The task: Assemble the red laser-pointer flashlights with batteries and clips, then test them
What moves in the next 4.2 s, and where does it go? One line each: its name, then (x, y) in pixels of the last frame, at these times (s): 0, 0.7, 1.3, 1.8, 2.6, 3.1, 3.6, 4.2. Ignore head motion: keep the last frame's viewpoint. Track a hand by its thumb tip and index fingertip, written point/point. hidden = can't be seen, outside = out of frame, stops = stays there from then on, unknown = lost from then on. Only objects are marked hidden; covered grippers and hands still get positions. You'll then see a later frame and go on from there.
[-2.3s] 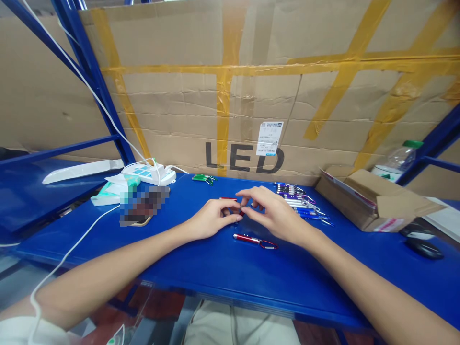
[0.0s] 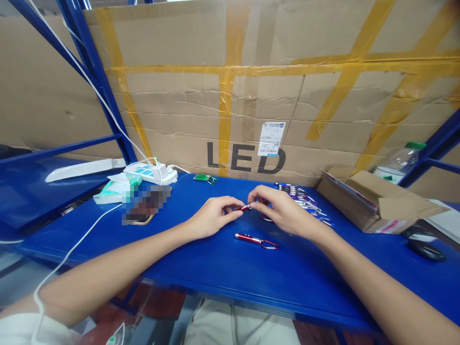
left hand: (243, 212)/(247, 208) (242, 212)/(240, 212) (241, 208)/(241, 208) (239, 202)/(232, 217) (242, 211)/(239, 212) (244, 197)/(241, 214) (242, 203)/(233, 217) (240, 205)/(240, 211)
right hand: (252, 203)/(251, 206) (244, 207)/(249, 207) (243, 199)/(250, 206) (248, 203)/(248, 211) (244, 207)/(249, 217) (246, 203)/(248, 212) (245, 207)/(251, 218) (243, 206)/(249, 218)

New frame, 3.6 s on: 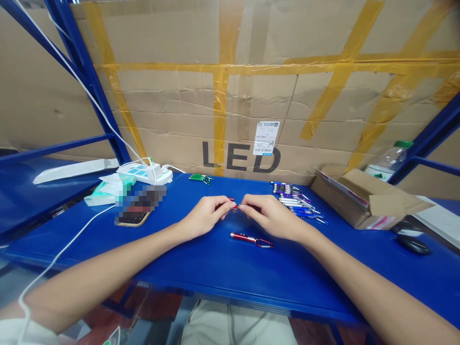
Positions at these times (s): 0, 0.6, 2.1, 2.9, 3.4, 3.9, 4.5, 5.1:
red carabiner clip: hidden hidden (256, 214) (243, 203) (243, 200) stops
left hand: (237, 202)/(229, 216) (235, 205)/(236, 210) (235, 207)/(238, 203) (237, 209)/(241, 210) stops
right hand: (240, 206)/(246, 217) (238, 205)/(244, 217) (256, 210)/(263, 214) (243, 199)/(248, 210) (243, 195)/(246, 206) (242, 197)/(248, 208) stops

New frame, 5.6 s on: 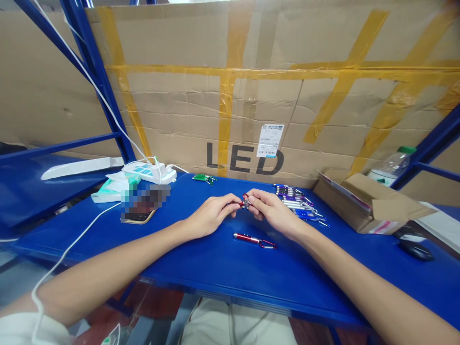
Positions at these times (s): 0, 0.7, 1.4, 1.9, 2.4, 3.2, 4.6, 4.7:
red laser-pointer barrel: (238, 204) (238, 205) (235, 200) (238, 207) (240, 219) (243, 231) stops
small metal end cap: (243, 204) (243, 205) (241, 200) (247, 210) (251, 223) (254, 232) stops
red carabiner clip: (247, 198) (246, 198) (247, 197) (257, 209) (261, 224) (264, 234) stops
left hand: (239, 204)/(241, 209) (240, 204)/(241, 211) (238, 201)/(240, 203) (240, 210)/(241, 208) (243, 222)/(245, 220) (241, 215)/(243, 216) (230, 203)/(229, 202) (232, 203)/(229, 202)
right hand: (245, 195)/(249, 205) (245, 196)/(245, 205) (250, 195)/(250, 205) (259, 211)/(266, 217) (265, 227)/(274, 225) (251, 209)/(245, 207) (251, 215)/(248, 217) (252, 215)/(249, 216)

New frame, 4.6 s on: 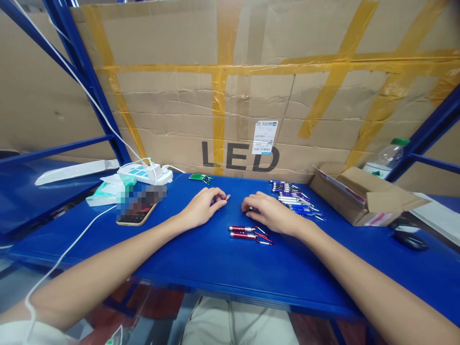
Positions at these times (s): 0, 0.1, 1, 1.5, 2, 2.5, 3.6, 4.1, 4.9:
red laser-pointer barrel: (224, 197) (224, 196) (230, 205) (232, 207) (233, 206) (233, 209) stops
left hand: (226, 201)/(226, 200) (229, 201)/(226, 200) (236, 210)/(236, 206) (237, 212)/(238, 208) (237, 211)/(239, 206) (237, 213)/(240, 211) stops
right hand: (248, 213)/(245, 215) (249, 213)/(246, 213) (250, 211)/(244, 209) (247, 199)/(243, 198) (245, 203)/(240, 201) (242, 207)/(237, 203) (243, 208)/(237, 202) stops

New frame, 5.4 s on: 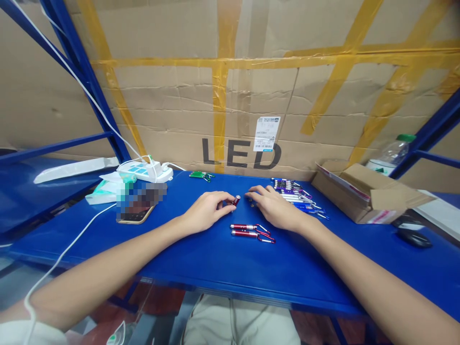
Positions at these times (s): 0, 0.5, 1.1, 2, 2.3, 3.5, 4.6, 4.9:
right hand: (257, 201)/(244, 197) (252, 208)/(247, 209) (252, 208)/(248, 210) (245, 200)/(237, 186) (244, 202)/(236, 186) (243, 203)/(235, 190) (242, 203)/(233, 194) (243, 203)/(234, 197)

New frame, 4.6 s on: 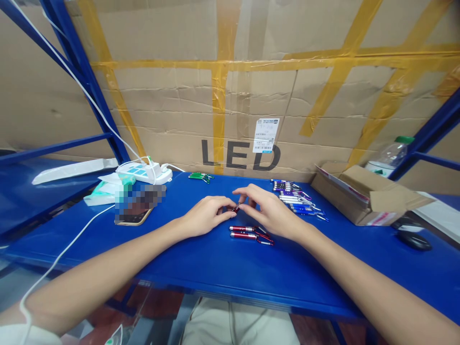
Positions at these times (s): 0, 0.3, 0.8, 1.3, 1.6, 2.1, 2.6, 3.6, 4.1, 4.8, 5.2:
left hand: (236, 213)/(238, 211) (236, 213)/(238, 210) (235, 212)/(238, 208) (235, 211)/(237, 207) (235, 211)/(238, 207) (235, 212)/(238, 208) (236, 213)/(238, 211) (236, 212)/(239, 211) (236, 209)/(240, 206) (235, 205)/(238, 201) (235, 206)/(239, 202)
right hand: (241, 205)/(232, 195) (242, 205)/(233, 198) (258, 199)/(254, 199) (257, 213)/(254, 213) (256, 214)/(251, 214) (248, 202)/(242, 197) (243, 207)/(237, 203) (243, 206)/(238, 203) (247, 197)/(242, 193) (257, 203)/(252, 205) (249, 208)/(248, 212)

